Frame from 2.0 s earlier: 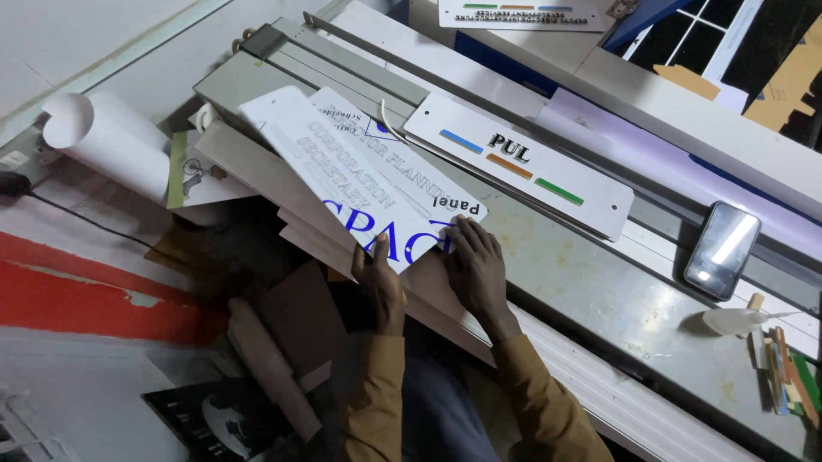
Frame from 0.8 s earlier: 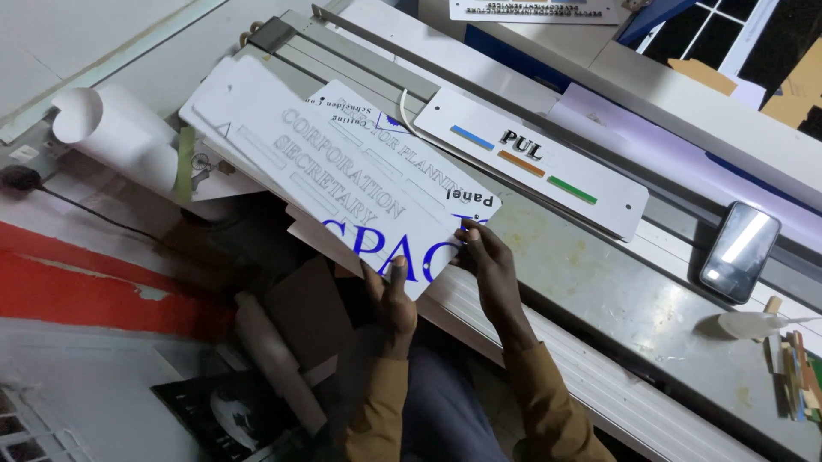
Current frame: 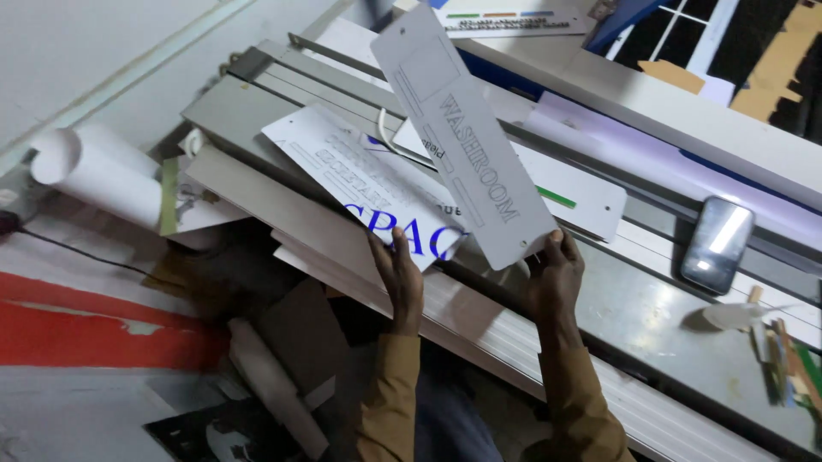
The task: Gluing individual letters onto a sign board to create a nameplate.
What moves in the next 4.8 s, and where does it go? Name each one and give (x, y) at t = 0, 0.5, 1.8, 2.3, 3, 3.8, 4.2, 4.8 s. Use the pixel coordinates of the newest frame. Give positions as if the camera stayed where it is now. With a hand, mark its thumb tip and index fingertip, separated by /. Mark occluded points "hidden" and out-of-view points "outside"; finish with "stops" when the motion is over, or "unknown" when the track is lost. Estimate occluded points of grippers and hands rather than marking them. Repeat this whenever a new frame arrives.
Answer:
white WASHROOM sign board: (464, 136) (506, 183) (593, 306) (584, 310) (577, 303) (582, 309) (605, 316) (589, 311)
white CORPORATION SECRETARY sign board: (362, 190) (375, 175) (386, 175) stops
sheet of dark-backed protective film: hidden hidden hidden hidden hidden (672, 360) (656, 330) (579, 295)
left hand: (399, 220)/(366, 214) (432, 225)/(386, 210) (602, 338)/(583, 374) (682, 367)/(677, 347) (686, 365)/(678, 346) (660, 343)/(685, 341) (648, 323)/(680, 319) (561, 253)/(573, 247)
right hand: (552, 229)/(546, 215) (615, 260)/(600, 252) (671, 387)/(683, 372) (736, 379)/(743, 371) (727, 373)/(734, 363) (750, 373)/(738, 361) (672, 366)/(696, 312) (644, 345)/(638, 313)

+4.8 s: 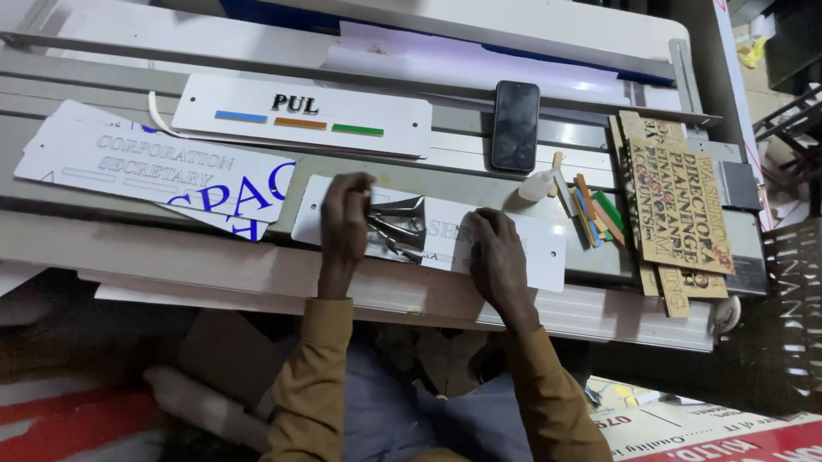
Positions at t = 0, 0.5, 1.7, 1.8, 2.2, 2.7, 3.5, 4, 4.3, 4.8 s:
sheet of dark-backed protective film: (396, 225) (424, 233) (361, 226) (364, 227) (356, 227) (317, 217) (347, 237) (443, 276) (446, 280) (443, 294)
left hand: (362, 190)/(375, 180) (442, 255)/(424, 215) (354, 202)/(353, 225) (354, 213)/(358, 234) (398, 231)/(386, 238) (343, 223)/(336, 200) (332, 213)/(337, 215) (444, 251)/(448, 239) (411, 265)/(463, 242) (439, 266)/(444, 248)
right hand: (481, 246)/(467, 219) (479, 242)/(478, 192) (448, 244)/(446, 208) (450, 244)/(447, 208) (445, 241)/(438, 210) (443, 235)/(435, 209) (388, 222)/(381, 195) (444, 275)/(438, 261) (445, 275)/(449, 272) (446, 293)/(442, 271)

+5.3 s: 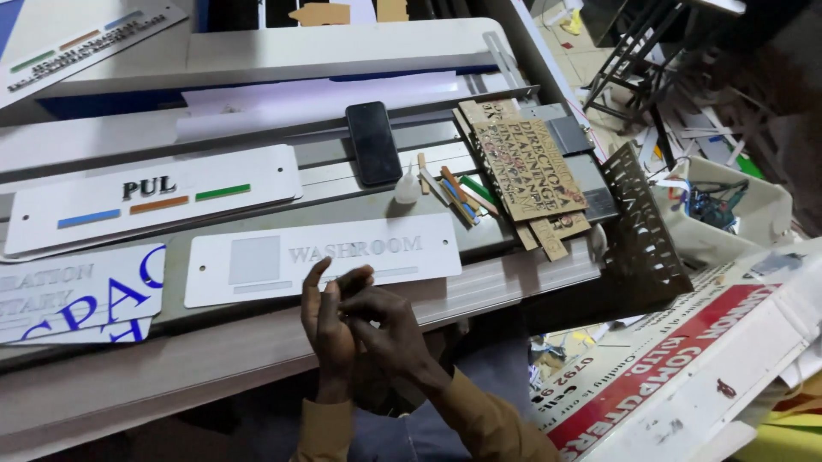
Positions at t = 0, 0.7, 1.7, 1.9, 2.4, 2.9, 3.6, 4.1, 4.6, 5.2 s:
left hand: (332, 283)/(327, 259) (317, 300)/(327, 269) (262, 275)/(259, 265) (263, 274)/(262, 267) (263, 273)/(263, 265) (263, 273)/(263, 265) (265, 273)/(266, 265) (283, 271)/(283, 266) (365, 280)/(341, 259) (363, 279)/(339, 259)
right hand: (348, 314)/(338, 308) (345, 326)/(340, 306) (314, 278)/(305, 277) (300, 270)/(292, 273) (305, 270)/(298, 277) (308, 274)/(300, 278) (317, 255)/(313, 252) (376, 266)/(370, 260) (368, 244)/(358, 234) (378, 245)/(378, 262)

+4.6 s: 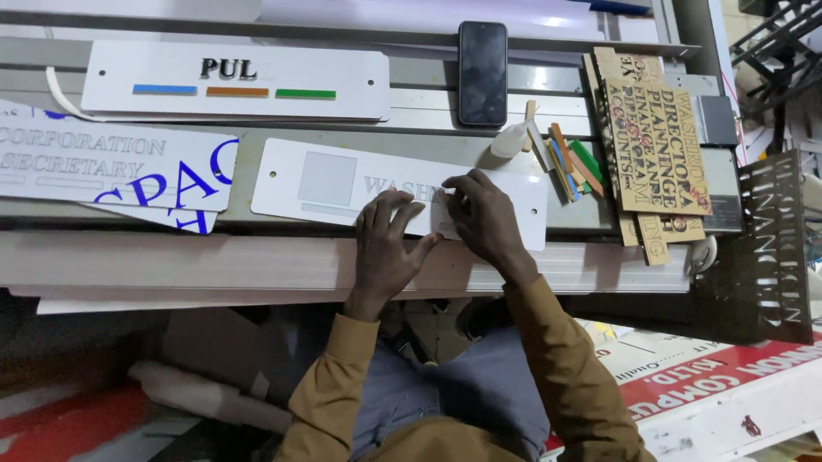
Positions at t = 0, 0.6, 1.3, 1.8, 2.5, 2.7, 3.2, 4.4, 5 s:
thin strip of protective film: hidden hidden hidden hidden hidden hidden (445, 234) (535, 215) (501, 227)
left hand: (443, 238)/(422, 208) (442, 238)/(420, 208) (442, 242)/(423, 209) (442, 241)/(423, 208) (444, 242)/(424, 209) (444, 244)/(423, 210) (444, 243)/(424, 211) (442, 245)/(423, 213) (485, 235)/(483, 227)
right hand: (453, 199)/(446, 185) (476, 208)/(468, 226) (458, 226)/(444, 227) (458, 224)/(446, 226) (462, 228)/(449, 231) (456, 227)/(444, 225) (459, 229)/(444, 229) (559, 200)/(554, 202) (520, 213)/(515, 208)

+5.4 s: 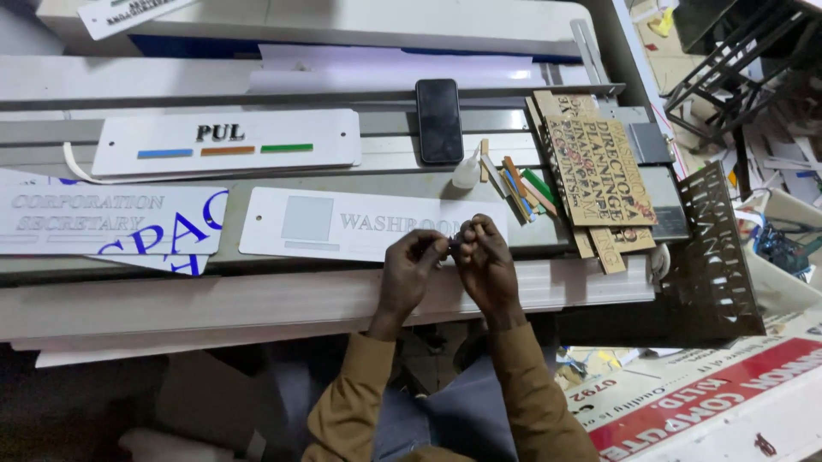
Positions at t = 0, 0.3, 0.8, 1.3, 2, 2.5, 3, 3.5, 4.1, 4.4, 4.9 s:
thin strip of protective film: (455, 244) (444, 246) (431, 256) (417, 272) hidden hidden hidden hidden hidden hidden hidden
left hand: (445, 240)/(447, 241) (440, 251)/(439, 250) (432, 252)/(427, 250) (423, 268)/(418, 265) (349, 232)/(333, 217) (349, 231)/(333, 213) (347, 229)/(334, 214) (348, 233)/(335, 213) (350, 232)/(336, 216) (348, 232)/(337, 217) (356, 220)/(358, 216)
right hand: (477, 228)/(475, 221) (462, 234)/(459, 227) (440, 253)/(433, 242) (419, 272)/(414, 265) (367, 235)/(357, 225) (355, 216)/(349, 216) (353, 218)/(344, 213) (353, 221)/(347, 214) (360, 204)/(358, 199) (354, 202)/(353, 202) (373, 193)/(370, 193)

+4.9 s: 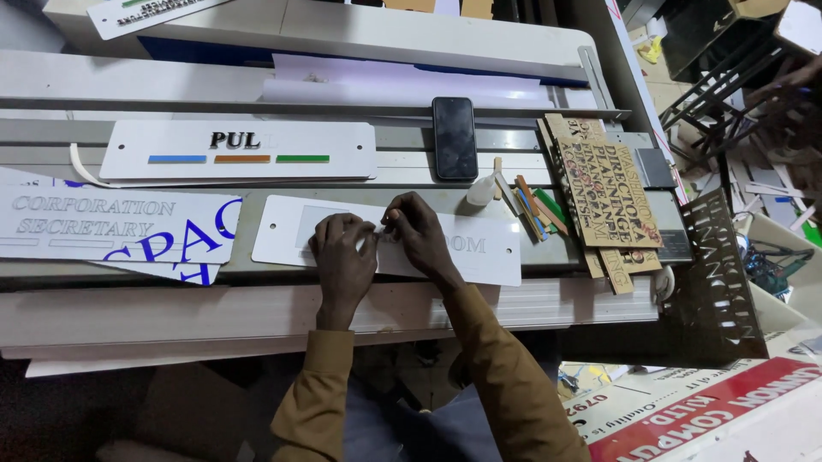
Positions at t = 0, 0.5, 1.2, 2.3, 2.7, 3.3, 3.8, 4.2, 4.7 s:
small scrap of protective film: (381, 230) (393, 224) (395, 243) hidden hidden hidden hidden hidden hidden
left hand: (372, 235)/(374, 231) (380, 234)/(378, 222) (388, 237)/(391, 238) (374, 239)/(371, 237) stops
right hand: (392, 209)/(387, 209) (399, 204)/(396, 202) (400, 242)/(389, 233) (388, 244)/(391, 236) (387, 236)/(385, 231) (391, 236)/(387, 230) (387, 237)/(383, 227) (388, 236)/(389, 230) (400, 228)/(398, 228)

